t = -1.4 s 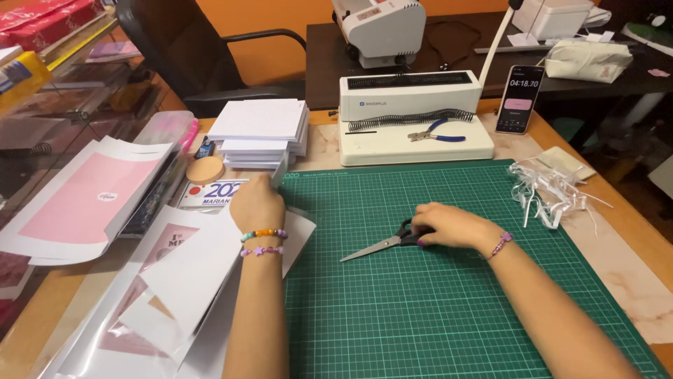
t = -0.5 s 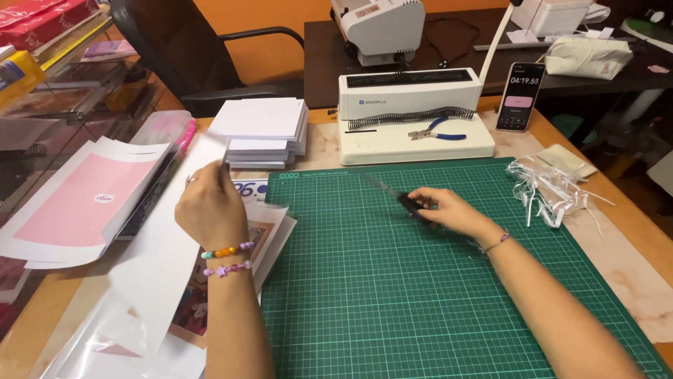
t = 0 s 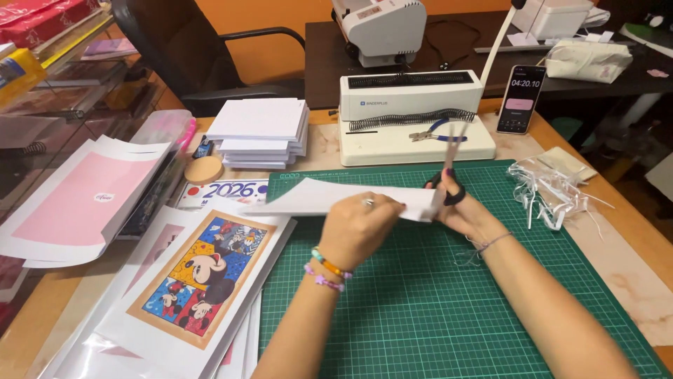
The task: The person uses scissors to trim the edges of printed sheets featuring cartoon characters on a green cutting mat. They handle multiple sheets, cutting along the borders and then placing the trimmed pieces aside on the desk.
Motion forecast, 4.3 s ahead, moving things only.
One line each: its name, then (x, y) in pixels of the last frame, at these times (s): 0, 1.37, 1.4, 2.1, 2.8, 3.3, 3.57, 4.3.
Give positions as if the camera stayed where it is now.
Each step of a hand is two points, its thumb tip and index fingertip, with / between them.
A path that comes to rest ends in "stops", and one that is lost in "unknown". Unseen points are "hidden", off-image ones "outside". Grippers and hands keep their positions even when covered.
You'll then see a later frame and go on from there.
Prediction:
black-handled scissors: (447, 174) (432, 179) (434, 177) (452, 177) (491, 145) (460, 144) (505, 186) (481, 206)
laminated Snoopy sheet with colourful photo collage: (331, 198) (356, 188) (358, 188) (362, 190) (385, 204) (372, 216) (361, 218) (363, 219)
left hand: (399, 208)/(398, 211) (349, 173)/(307, 165) (346, 174)/(308, 166) (318, 172)/(296, 176) (322, 193)/(293, 162) (311, 191)/(307, 179) (298, 195)/(296, 182) (299, 196)/(295, 183)
right hand: (446, 167)/(431, 183) (397, 217)/(397, 192) (398, 215)/(398, 190) (424, 194)/(438, 182) (450, 161)/(460, 155) (439, 155)/(440, 164) (506, 206)/(501, 201) (493, 227)/(497, 224)

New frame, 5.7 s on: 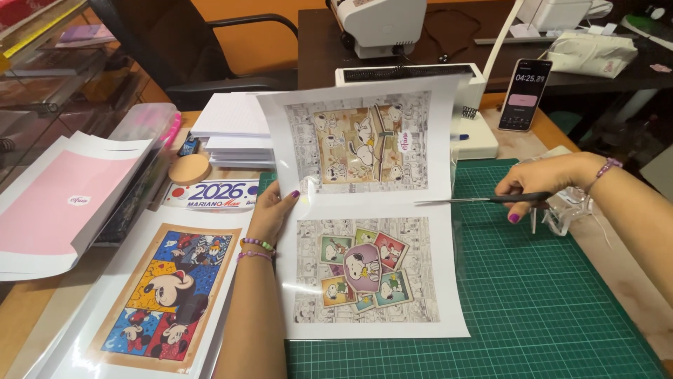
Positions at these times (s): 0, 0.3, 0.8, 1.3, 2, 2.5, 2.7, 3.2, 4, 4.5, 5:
black-handled scissors: (488, 200) (486, 200) (482, 199) (465, 202) (451, 203) (447, 202) (448, 203) (446, 196) (465, 192) (451, 191) (452, 195)
laminated Snoopy sheet with colourful photo collage: (365, 219) (365, 219) (366, 217) (367, 220) (368, 219) (368, 219) (367, 219) (365, 214) (382, 216) stops
left hand: (298, 194)/(295, 178) (301, 197)/(299, 180) (298, 196)/(297, 181) (301, 198)/(299, 182) (302, 197)/(301, 182) (305, 193)/(302, 183) (306, 193)/(301, 182) (302, 191)/(298, 180) (324, 212)/(320, 189) (319, 206)/(314, 181) (322, 208)/(315, 183)
right hand: (509, 224)/(523, 205) (509, 223)/(523, 201) (507, 224)/(522, 201) (482, 225)/(504, 202) (466, 225)/(484, 206) (462, 224)/(478, 214) (462, 225)/(477, 214) (463, 219)/(475, 208) (488, 214)/(504, 204) (470, 214)/(484, 201) (471, 222)/(488, 196)

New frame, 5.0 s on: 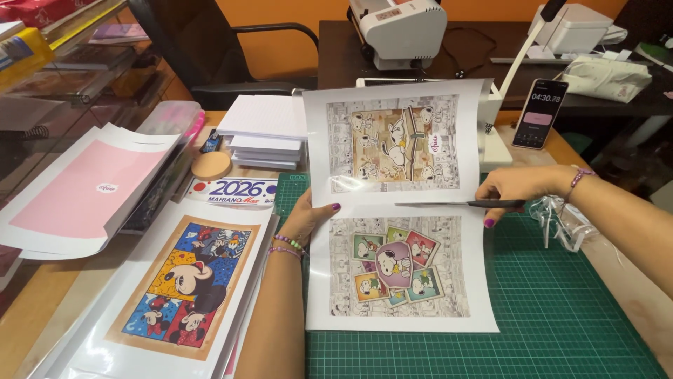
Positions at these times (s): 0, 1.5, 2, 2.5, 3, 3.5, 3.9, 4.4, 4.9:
black-handled scissors: (467, 203) (448, 204) (447, 204) (434, 206) (434, 207) (424, 212) (416, 211) (417, 210) (408, 211)
laminated Snoopy sheet with colourful photo collage: (396, 218) (405, 220) (405, 220) (411, 221) (410, 224) (408, 231) (406, 238) (407, 244) (409, 254)
left hand: (339, 208)/(333, 184) (354, 210)/(347, 193) (355, 210)/(350, 192) (360, 209)/(353, 189) (360, 211)/(341, 175) (352, 221)/(349, 178) (357, 221)/(348, 173) stops
right hand: (484, 230)/(503, 206) (467, 226)/(483, 211) (466, 224)/(479, 212) (451, 229)/(465, 217) (451, 228)/(466, 216) (439, 234)/(452, 225) (428, 234)/(445, 222) (430, 234)/(448, 221) (420, 234)/(436, 222)

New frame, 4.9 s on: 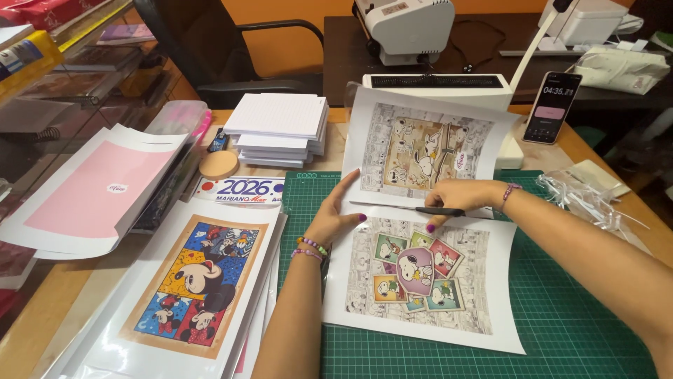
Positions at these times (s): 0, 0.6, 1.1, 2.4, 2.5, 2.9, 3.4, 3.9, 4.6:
black-handled scissors: (414, 208) (408, 208) (407, 209) (486, 164) (483, 164) (504, 161) (485, 153) (502, 148) (447, 197)
laminated Snoopy sheet with colourful photo collage: (416, 253) (420, 264) (422, 277) (390, 231) (388, 215) (390, 188) (398, 222) (361, 168) (318, 123)
laminated Snoopy print with tan picture: hidden hidden (422, 157) (467, 173) stops
left hand: (365, 218)/(355, 171) (369, 220)/(359, 171) (366, 219)/(355, 175) (317, 184)/(311, 178) (311, 182)/(305, 178) (311, 182)/(304, 179) (363, 236)/(363, 229) (328, 193)/(326, 188) (314, 171)/(312, 164)
right hand: (427, 232)/(443, 220) (422, 232)/(436, 220) (418, 229)/(433, 219) (473, 199)/(481, 197) (469, 195)/(471, 190) (456, 177)/(465, 170) (450, 173)/(457, 168) (481, 156)/(478, 166) (440, 223)/(449, 224)

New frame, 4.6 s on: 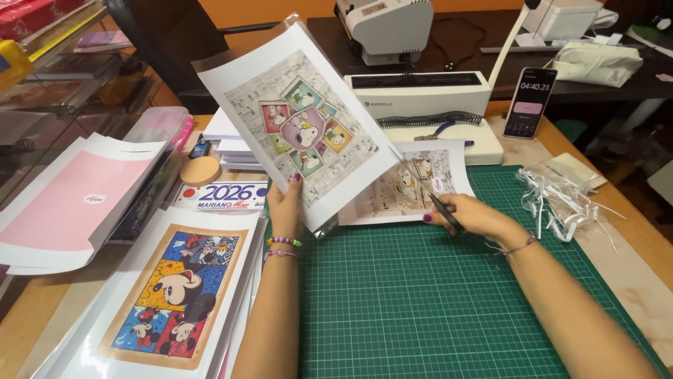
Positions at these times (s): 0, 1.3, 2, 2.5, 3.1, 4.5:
black-handled scissors: (431, 196) (433, 191) (443, 199) (449, 208) stops
laminated Snoopy sheet with colourful photo collage: (301, 126) (317, 137) (341, 156) (343, 169) (355, 180) (375, 213)
left hand: (298, 175)/(296, 168) (318, 186)/(318, 181) (341, 206)/(338, 193) (348, 218)/(344, 208) (354, 230)/(350, 216) (346, 227)/(343, 213)
right hand: (426, 222)/(434, 222) (428, 216)/(441, 219) (433, 218)/(442, 216) (429, 220)/(439, 219) (430, 217)/(424, 208) (439, 222)/(436, 219)

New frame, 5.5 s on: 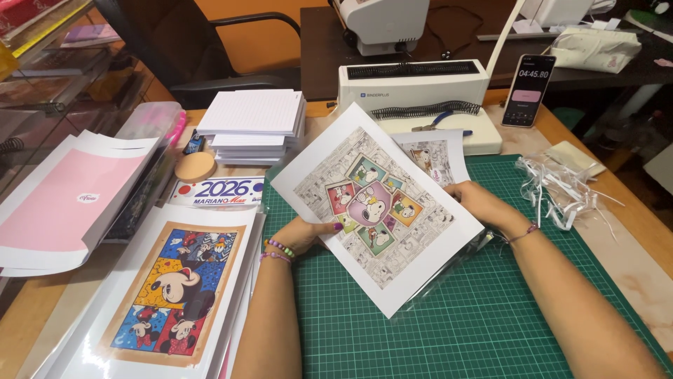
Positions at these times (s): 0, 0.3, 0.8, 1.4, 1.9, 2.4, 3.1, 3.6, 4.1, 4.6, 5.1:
black-handled scissors: (452, 196) (451, 195) (446, 194) (435, 184) (427, 175) (434, 165) (459, 161) (441, 154) (441, 157) (425, 204) (416, 182)
laminated Snoopy sheet with colourful photo collage: (373, 206) (376, 212) (382, 220) (385, 222) (387, 225) (374, 230) (348, 239) (350, 215) (341, 146) (268, 156) (283, 152)
left hand: (348, 223)/(348, 207) (348, 227)/(349, 210) (350, 233)/(349, 217) (353, 234)/(352, 219) (354, 235)/(353, 219) (339, 226)/(340, 204) (321, 221)/(322, 211) (334, 222)/(343, 205) (363, 192)/(369, 201) (336, 181)/(346, 181) (343, 191)/(350, 190)
right hand: (437, 213)/(431, 206) (432, 215)/(428, 206) (430, 208)/(428, 202) (418, 194)/(416, 191) (411, 189)/(410, 186) (431, 191)/(436, 194) (452, 186)/(458, 189) (422, 185)/(426, 179) (412, 179)/(420, 171) (423, 229)/(435, 228) (410, 205)/(423, 212)

